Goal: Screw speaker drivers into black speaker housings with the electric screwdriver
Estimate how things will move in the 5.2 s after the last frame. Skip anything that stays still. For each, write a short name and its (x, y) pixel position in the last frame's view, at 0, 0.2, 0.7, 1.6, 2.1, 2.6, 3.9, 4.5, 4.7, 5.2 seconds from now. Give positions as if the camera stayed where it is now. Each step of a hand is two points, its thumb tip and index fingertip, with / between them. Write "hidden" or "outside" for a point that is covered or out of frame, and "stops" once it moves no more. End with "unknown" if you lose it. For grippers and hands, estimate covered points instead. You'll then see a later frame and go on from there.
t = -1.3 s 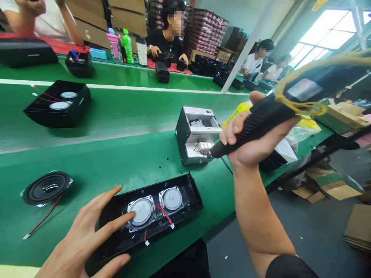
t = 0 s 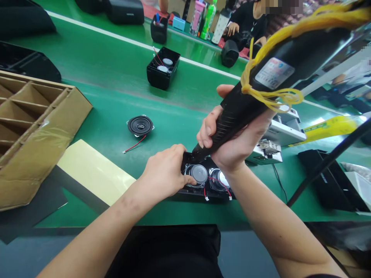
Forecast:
black electric screwdriver with yellow cord: (252, 99) (247, 100) (242, 114) (298, 90) (275, 102) (260, 106) hidden hidden hidden outside
left hand: (192, 180)/(183, 161) (192, 180)/(182, 162) (189, 179)/(183, 161) (185, 176)/(181, 151) (195, 156)/(197, 144) (198, 158)/(201, 150) (226, 184)/(231, 187) (237, 184)/(242, 185) (239, 192)/(246, 166) (209, 194)/(227, 182)
right hand: (286, 96)/(220, 89) (275, 100)/(215, 92) (259, 123)/(205, 117) (341, 83)/(276, 79) (303, 99)/(255, 94) (288, 99)/(243, 102) unknown

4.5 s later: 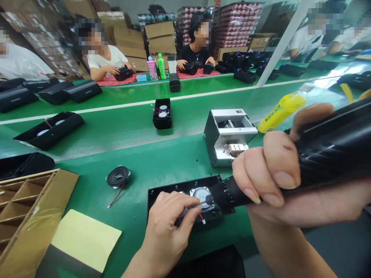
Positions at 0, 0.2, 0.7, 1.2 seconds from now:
black electric screwdriver with yellow cord: (310, 158) (330, 162) (283, 175) (271, 176)
left hand: (196, 206)/(200, 206) (204, 212)/(201, 184) (195, 220)/(205, 201) (195, 221)/(205, 201)

